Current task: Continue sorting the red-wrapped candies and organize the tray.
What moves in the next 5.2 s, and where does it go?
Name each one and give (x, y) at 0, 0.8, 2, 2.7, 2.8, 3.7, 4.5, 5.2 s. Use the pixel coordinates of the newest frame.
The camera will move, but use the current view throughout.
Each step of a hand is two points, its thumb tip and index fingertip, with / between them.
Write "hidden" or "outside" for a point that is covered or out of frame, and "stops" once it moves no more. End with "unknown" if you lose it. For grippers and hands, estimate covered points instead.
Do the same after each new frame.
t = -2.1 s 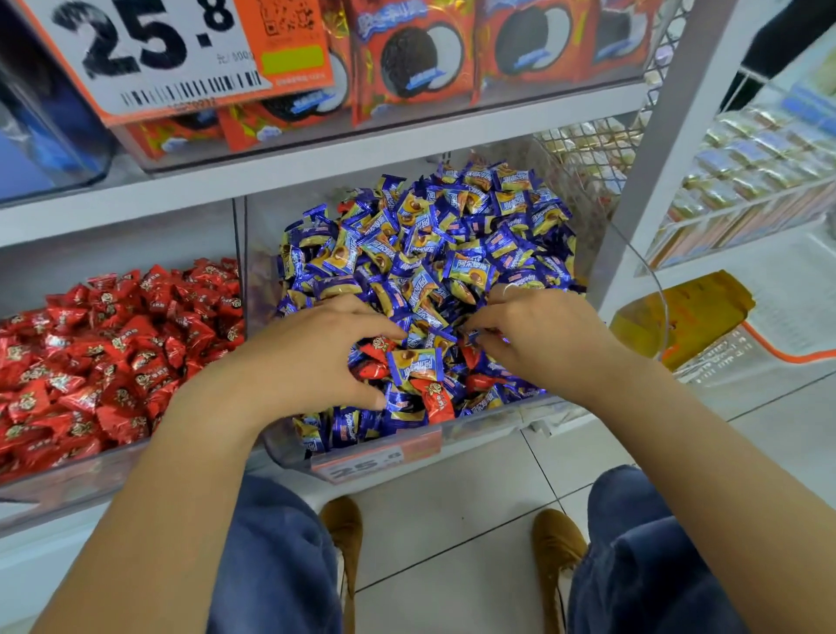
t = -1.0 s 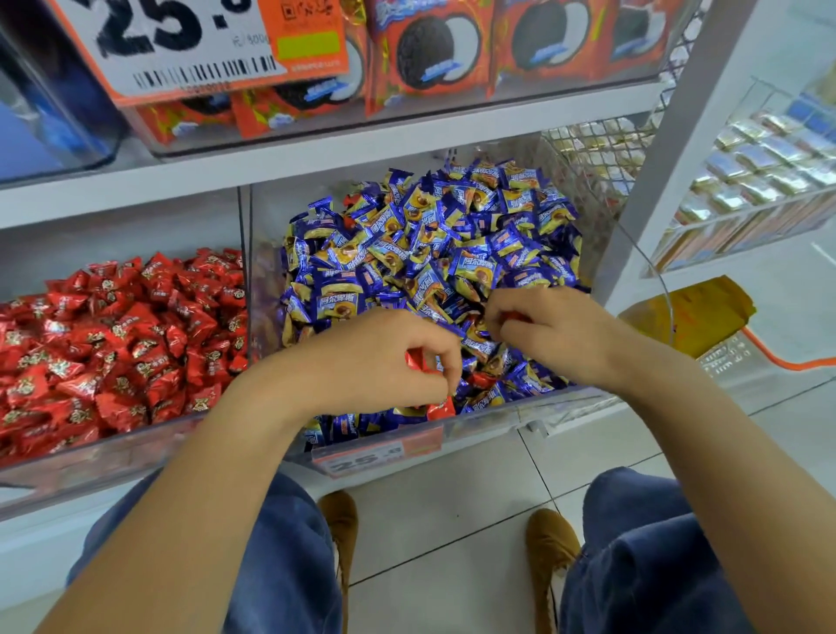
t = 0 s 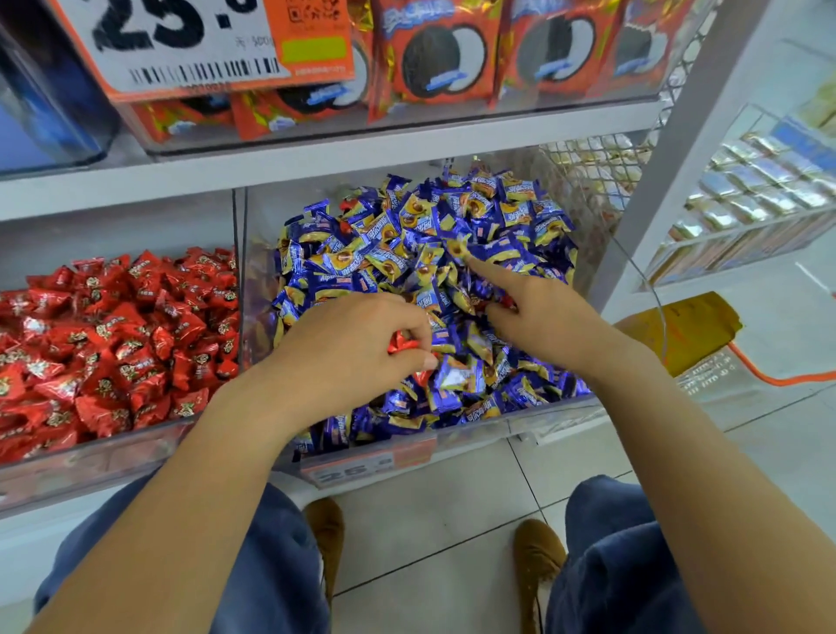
handful of red-wrapped candies: (408, 350) (404, 332) (375, 267) (375, 269) (374, 270) (384, 275) (370, 323) (18, 357)
handful of red-wrapped candies: (504, 303) hidden (492, 300) (476, 268) (480, 266) (485, 267) (471, 272) (89, 301)
left hand: (444, 354)/(430, 358) (442, 331)/(429, 339) (397, 253)/(387, 265) (394, 253)/(385, 258) (393, 254)/(384, 261) (400, 262)/(392, 269) (392, 312)/(385, 328) (12, 295)/(35, 304)
right hand: (489, 301)/(459, 249) (488, 304)/(467, 273) (464, 311)/(445, 316) (472, 266)/(465, 256) (467, 269)/(480, 272) (477, 256)/(478, 252) (479, 264)/(490, 263) (76, 302)/(117, 320)

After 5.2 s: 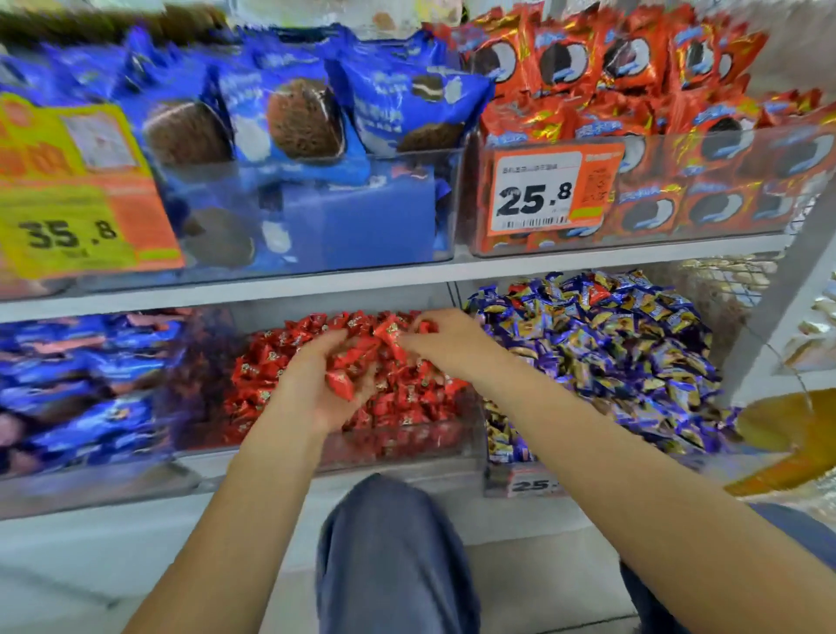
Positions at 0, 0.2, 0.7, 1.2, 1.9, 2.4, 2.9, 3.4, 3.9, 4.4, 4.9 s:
handful of red-wrapped candies: (395, 336) (380, 323) hidden hidden hidden hidden hidden hidden hidden hidden hidden
left hand: (351, 329)/(364, 335) (324, 300)/(353, 311) (439, 408)/(415, 359) (397, 370)/(384, 336) (594, 278)/(557, 279) (643, 348)/(625, 337) (646, 269)/(597, 285) (675, 370)/(677, 349) (565, 289)/(551, 307) (618, 328)/(614, 310) (621, 345)/(628, 334)
right hand: (393, 336)/(402, 350) (371, 328)/(377, 313) (482, 422)/(465, 362) (533, 390)/(520, 342) (649, 381)/(649, 350) (707, 378)/(691, 343) (734, 371)/(740, 332) (733, 367)/(731, 345) (770, 359)/(806, 330) (753, 361)/(756, 349) (752, 372)/(764, 351)

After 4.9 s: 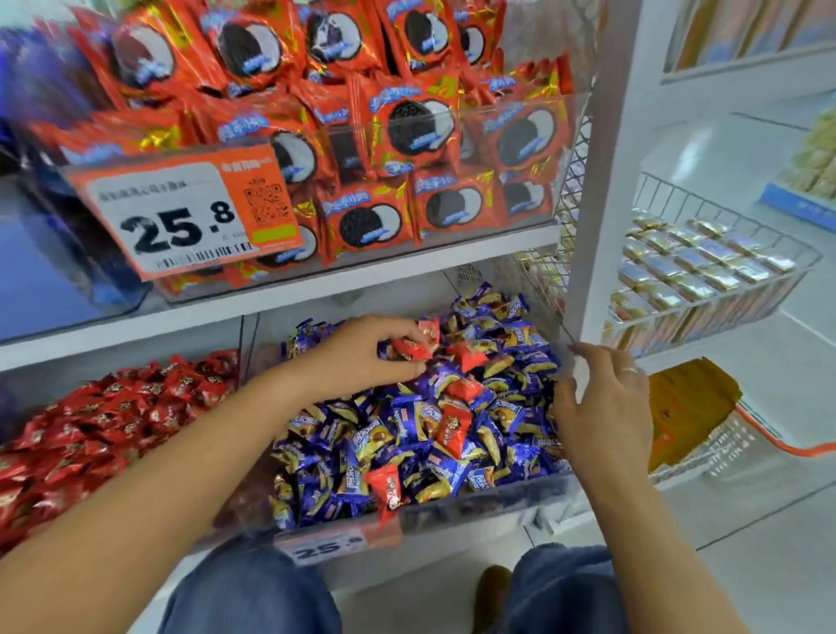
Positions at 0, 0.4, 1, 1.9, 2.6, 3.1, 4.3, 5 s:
handful of red-wrapped candies: hidden hidden (414, 330) (356, 333) (363, 349) (405, 362) (318, 360) (323, 405)
handful of red-wrapped candies: hidden hidden hidden (453, 357) (441, 360) (472, 337) (499, 381) (489, 422)
left hand: (424, 367)/(432, 353) (358, 372)/(375, 367) (412, 318)/(426, 306) (371, 327)/(364, 326) (397, 344)/(390, 345) (416, 369)/(429, 343) (349, 357)/(329, 375) (352, 408)/(369, 381)
right hand: (568, 373)/(581, 347) (561, 381)/(555, 351) (446, 341)/(455, 339) (460, 343)/(469, 347) (457, 374)/(418, 339) (468, 339)/(450, 323) (479, 386)/(476, 361) (455, 430)/(457, 419)

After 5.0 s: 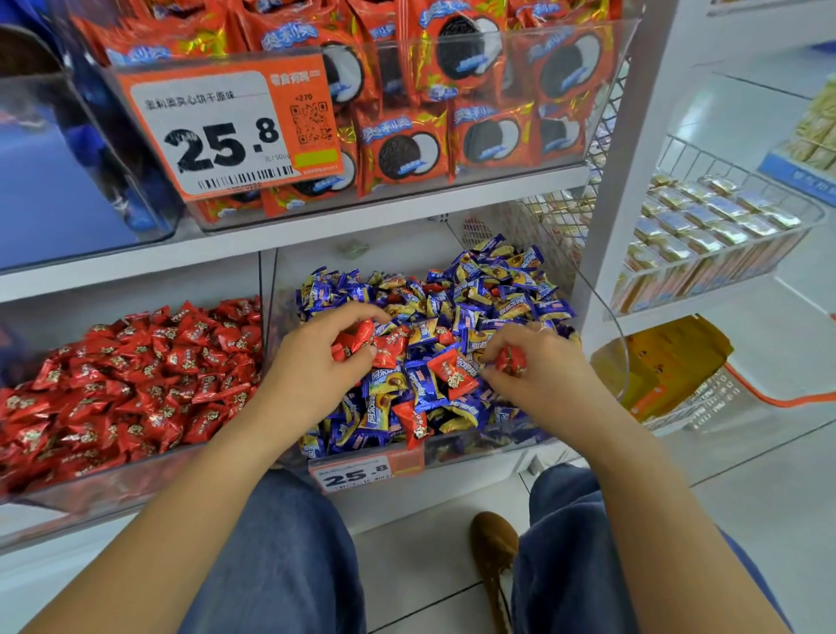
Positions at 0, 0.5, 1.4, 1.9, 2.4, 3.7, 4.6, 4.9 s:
handful of red-wrapped candies: (353, 341) (384, 334) (93, 387) hidden hidden hidden hidden hidden
handful of red-wrapped candies: (509, 361) (452, 366) (177, 342) hidden hidden hidden hidden hidden
handful of red-wrapped candies: hidden hidden hidden hidden hidden (404, 308) (448, 328) (380, 330)
handful of red-wrapped candies: hidden hidden hidden hidden hidden hidden (502, 327) (474, 342)
left hand: (379, 345)/(398, 318) (405, 352)/(411, 322) (112, 341)/(117, 339) (99, 368)/(102, 345) (357, 383)/(375, 376) (420, 305)/(428, 299) (459, 329)/(443, 325) (388, 326)/(377, 313)
right hand: (476, 369)/(479, 358) (416, 376)/(437, 347) (144, 308)/(159, 314) (317, 342)/(291, 344) (379, 436)/(375, 401) (521, 293)/(511, 284) (485, 316)/(466, 310) (459, 331)/(438, 331)

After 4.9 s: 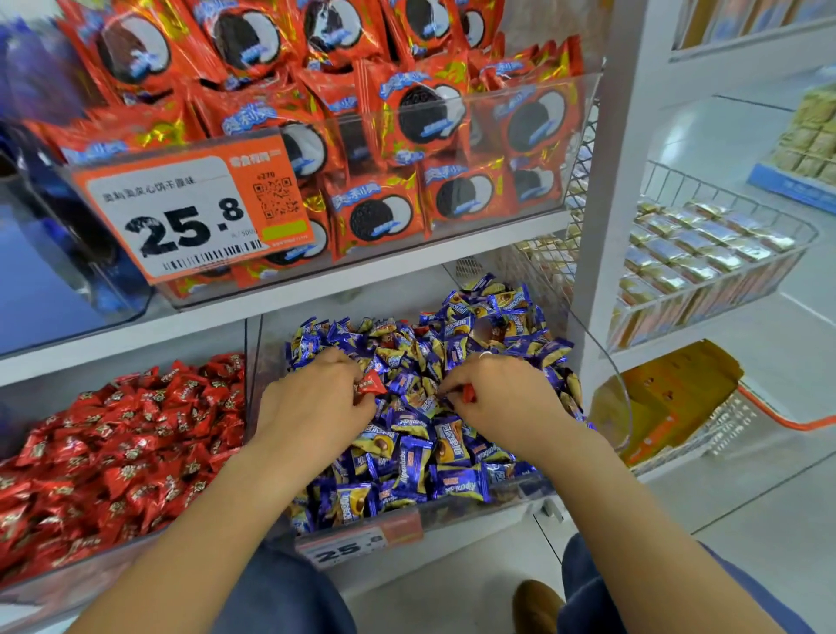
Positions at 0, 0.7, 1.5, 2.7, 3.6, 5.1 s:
handful of red-wrapped candies: (370, 384) (384, 309) (435, 323) (412, 329) (363, 358) (344, 364)
handful of red-wrapped candies: (468, 392) (504, 358) (527, 343) (429, 350) (501, 349) (455, 348)
left hand: (377, 381)/(366, 366) (392, 309)/(382, 335) (401, 333)/(446, 332) (420, 328)/(414, 339) (389, 366)/(374, 381) (351, 339)/(357, 337)
right hand: (451, 381)/(430, 381) (484, 346)/(469, 352) (503, 328)/(489, 326) (441, 358)/(408, 325) (483, 355)/(502, 368) (443, 344)/(441, 348)

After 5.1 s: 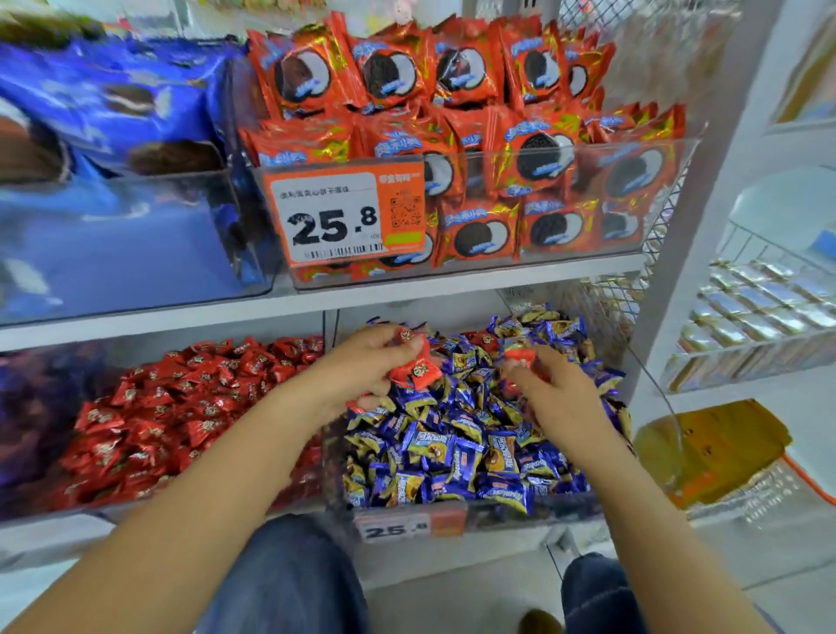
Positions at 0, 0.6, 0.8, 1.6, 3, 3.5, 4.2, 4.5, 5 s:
handful of red-wrapped candies: (413, 362) (214, 379) hidden hidden hidden hidden hidden hidden hidden
handful of red-wrapped candies: (517, 363) (247, 364) hidden hidden hidden hidden hidden hidden hidden
red-wrapped candy: hidden hidden hidden hidden hidden hidden (468, 364) (458, 376) (456, 394)
left hand: (425, 340)/(426, 339) (228, 379)/(230, 365) (186, 386)/(194, 343) (219, 421)/(217, 383) (510, 335)/(477, 329) (497, 344)/(490, 346) (497, 373)/(497, 359) (465, 411)/(468, 386) (448, 346)/(459, 333)
right hand: (508, 358)/(503, 362) (232, 360)/(237, 376) (239, 340)/(258, 343) (310, 413)/(302, 376) (515, 375)/(516, 358) (492, 415)/(504, 348) (498, 419)/(515, 353) (507, 401)/(522, 349) (514, 373)/(512, 357)

